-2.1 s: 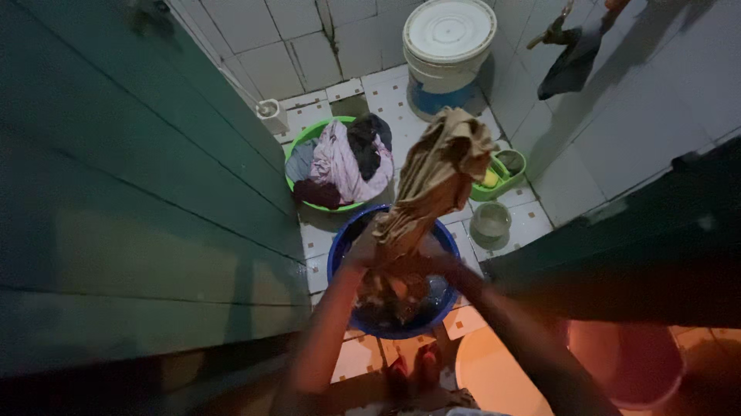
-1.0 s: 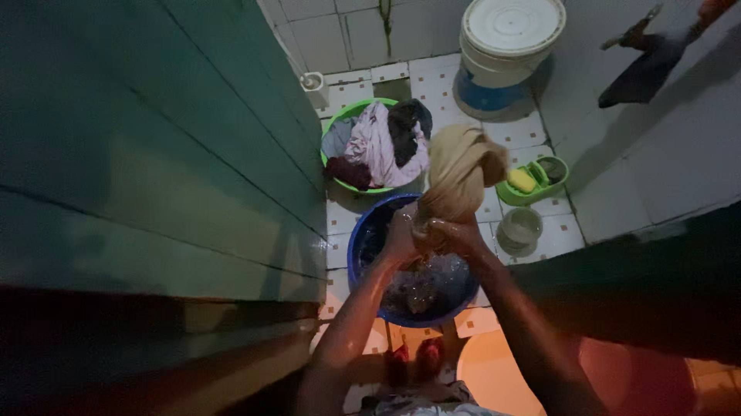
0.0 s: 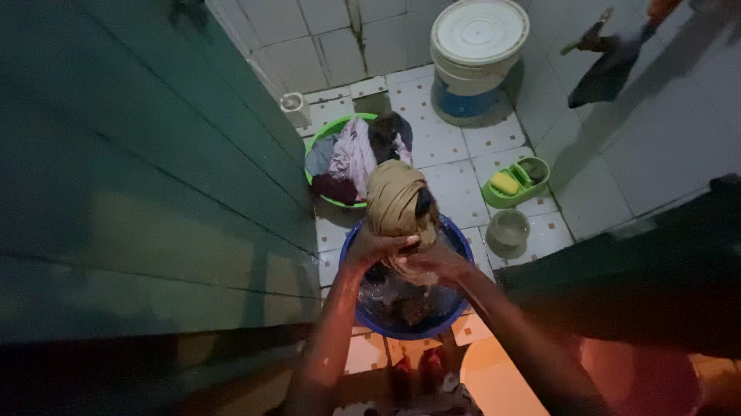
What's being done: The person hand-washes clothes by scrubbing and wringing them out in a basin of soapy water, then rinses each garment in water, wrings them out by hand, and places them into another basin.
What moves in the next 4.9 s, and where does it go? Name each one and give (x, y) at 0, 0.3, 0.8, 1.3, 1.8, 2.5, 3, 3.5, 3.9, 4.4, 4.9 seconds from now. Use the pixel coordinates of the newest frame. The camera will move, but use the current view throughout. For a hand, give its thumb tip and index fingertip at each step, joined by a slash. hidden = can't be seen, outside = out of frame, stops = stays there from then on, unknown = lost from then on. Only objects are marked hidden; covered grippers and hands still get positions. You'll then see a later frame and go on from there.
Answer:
tan garment: (401, 217) (402, 212) (407, 238) (411, 244) (355, 170) (332, 153) (332, 162) stops
dark grey garment: hidden hidden hidden (383, 252) (383, 252) (383, 252) (383, 252) (383, 252) (396, 285) (399, 264) (453, 186)
left hand: (409, 237)/(402, 211) (405, 242)/(410, 216) (418, 261)/(427, 249) (425, 268)/(405, 252) (379, 195)/(335, 180) (360, 190)/(345, 168) (398, 311)/(391, 309) (400, 318)/(394, 316) (401, 302)/(396, 301) (405, 259)/(398, 252) (353, 269)/(342, 231)
right hand: (412, 272)/(401, 257) (401, 270)/(394, 253) (408, 298)/(398, 294) (396, 299)/(408, 273) (408, 270)/(428, 241) (448, 311)/(449, 301) (416, 308)/(426, 303) (412, 323)/(419, 316) (423, 312)/(427, 309) (394, 289)/(415, 247) (453, 207)/(482, 173)

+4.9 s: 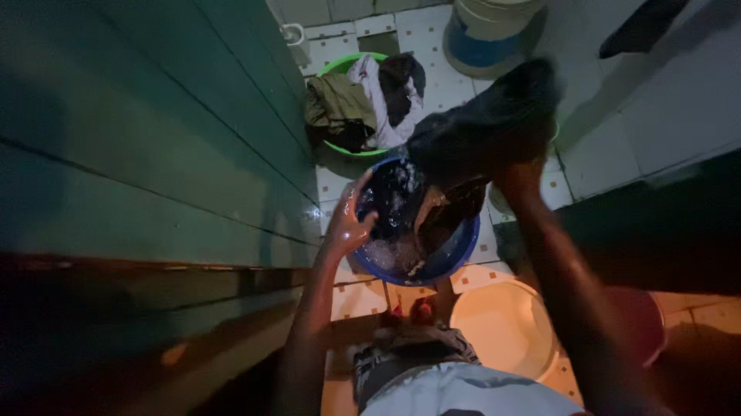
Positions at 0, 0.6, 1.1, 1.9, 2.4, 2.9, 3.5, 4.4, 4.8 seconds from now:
dark grey garment: (480, 133) (518, 174) (451, 184) (548, 142) (450, 188) (454, 183) (473, 171) (454, 160) (467, 159)
left hand: (384, 208)/(372, 170) (408, 191)/(398, 170) (478, 192)/(471, 137) (446, 190)/(437, 165) (444, 178)/(426, 158) (447, 161)/(436, 122) (503, 141)/(485, 119) (460, 242)/(431, 179) (445, 194)/(440, 183)
right hand: (484, 152)/(519, 116) (568, 178)/(596, 152) (434, 216)/(440, 194) (549, 141)/(549, 125) (460, 238)/(469, 166) (443, 212)/(444, 185) (450, 187)/(450, 169) (425, 175)/(415, 174) (431, 185)/(433, 167)

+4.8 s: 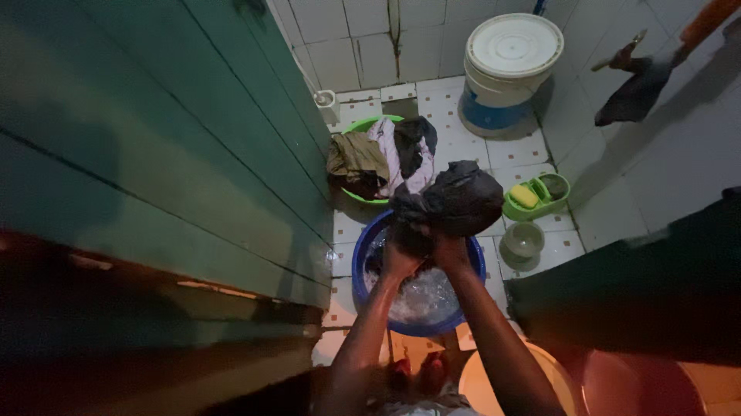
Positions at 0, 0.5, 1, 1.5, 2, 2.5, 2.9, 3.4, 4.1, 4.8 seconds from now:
dark grey garment: (446, 208) (426, 197) (425, 186) (455, 216) (411, 231) (389, 126) (394, 145) stops
black garment: hidden hidden hidden hidden hidden (412, 249) (412, 249) (412, 249) (422, 263) (437, 192)
left hand: (430, 239)/(426, 229) (426, 259)/(438, 234) (422, 244)/(427, 221) (439, 258)/(435, 247) (433, 278)/(432, 274) (401, 159)/(395, 167) (403, 261)/(395, 243) (402, 296)/(394, 281) (387, 280)/(385, 278) (393, 248)/(389, 218)
right hand: (420, 231)/(423, 215) (417, 235)/(409, 225) (446, 254)/(425, 249) (419, 273)/(412, 272) (406, 281)/(415, 271) (442, 279)/(452, 276) (446, 299)/(449, 303) (432, 279)/(437, 266) (461, 269)/(465, 268) (432, 206)/(419, 193)

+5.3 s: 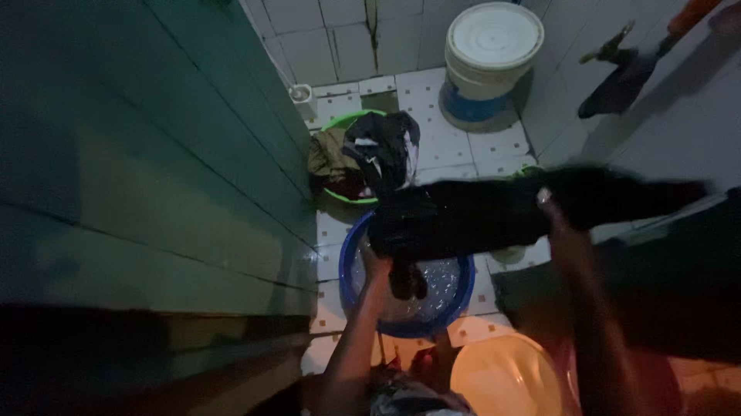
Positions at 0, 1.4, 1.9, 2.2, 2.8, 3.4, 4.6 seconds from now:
black garment: (509, 211) (434, 232) (414, 249) (417, 237) (443, 222) (428, 230) (427, 181)
left hand: (384, 230)/(383, 216) (452, 180)/(444, 165) (429, 206)/(422, 203) (417, 207)/(407, 200) (452, 260)/(410, 219) (433, 261)/(421, 210) (385, 247)/(381, 221)
right hand: (545, 203)/(553, 188) (429, 231)/(423, 221) (397, 243)/(404, 239) (402, 234)/(409, 229) (415, 219)/(417, 218) (427, 244)/(422, 228) (415, 243)/(426, 230)

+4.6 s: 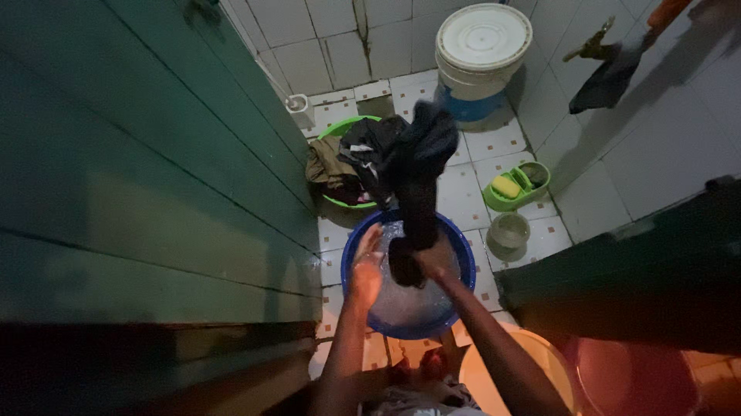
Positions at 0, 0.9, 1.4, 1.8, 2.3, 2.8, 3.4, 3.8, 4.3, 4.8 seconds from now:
black garment: (419, 185) (455, 211) (475, 229) (463, 204) (431, 197) (451, 214) (457, 219) (450, 250) (395, 128) (341, 143)
left hand: (380, 252)/(375, 226) (429, 255)/(411, 224) (443, 275)/(406, 251) (447, 268)/(431, 257) (427, 270)/(433, 244) (430, 269)/(430, 258) (446, 265)/(448, 260) (440, 285)/(435, 278) (362, 283)/(346, 276) (358, 284)/(339, 274)
right hand: (410, 246)/(421, 232) (423, 275)/(429, 243) (439, 249)/(438, 250) (437, 252)/(441, 235) (430, 251)/(430, 218) (432, 247)/(427, 234) (434, 256)/(437, 250) (427, 265)/(436, 258) (372, 160)/(386, 137) (410, 229)/(419, 212)

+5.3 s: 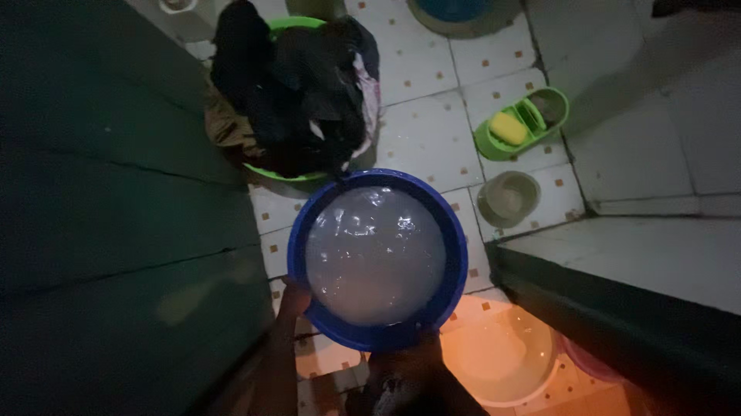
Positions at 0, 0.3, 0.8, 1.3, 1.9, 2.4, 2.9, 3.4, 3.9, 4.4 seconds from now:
tan garment: (226, 125) (226, 125) (226, 125) (226, 125) (226, 125) (217, 201) (254, 334) (248, 341) (248, 341) hidden
dark grey garment: (324, 92) (324, 92) (324, 92) (324, 92) (324, 92) (319, 152) (362, 282) (355, 292) (348, 303) (350, 302)
black garment: (255, 83) (255, 83) (255, 83) (255, 83) (255, 83) (242, 159) (285, 313) (232, 347) (255, 307) (254, 299)
blue plastic basin: (377, 259) (392, 251) (428, 212) (445, 180) (454, 178) (464, 156) stops
green laundry basin: (298, 98) (298, 98) (298, 98) (298, 98) (293, 102) (290, 159) (334, 291) (320, 312) (330, 302) (329, 296)
left hand: (311, 289)/(308, 288) (323, 276)/(317, 266) (368, 245)/(361, 242) (379, 222)/(367, 210) (297, 175)/(297, 177) (301, 231)/(297, 230) (339, 348)/(329, 339) (332, 336)/(273, 306) (314, 332)/(269, 297) (309, 333)/(264, 296)
right hand: (428, 321)/(436, 316) (434, 310)/(435, 309) (485, 272)/(475, 283) (502, 232)/(500, 243) (431, 255)/(417, 259) (462, 230)/(453, 230) (430, 264)/(427, 264) (382, 291)/(401, 269) (370, 288)/(386, 265) (386, 262)/(385, 263)

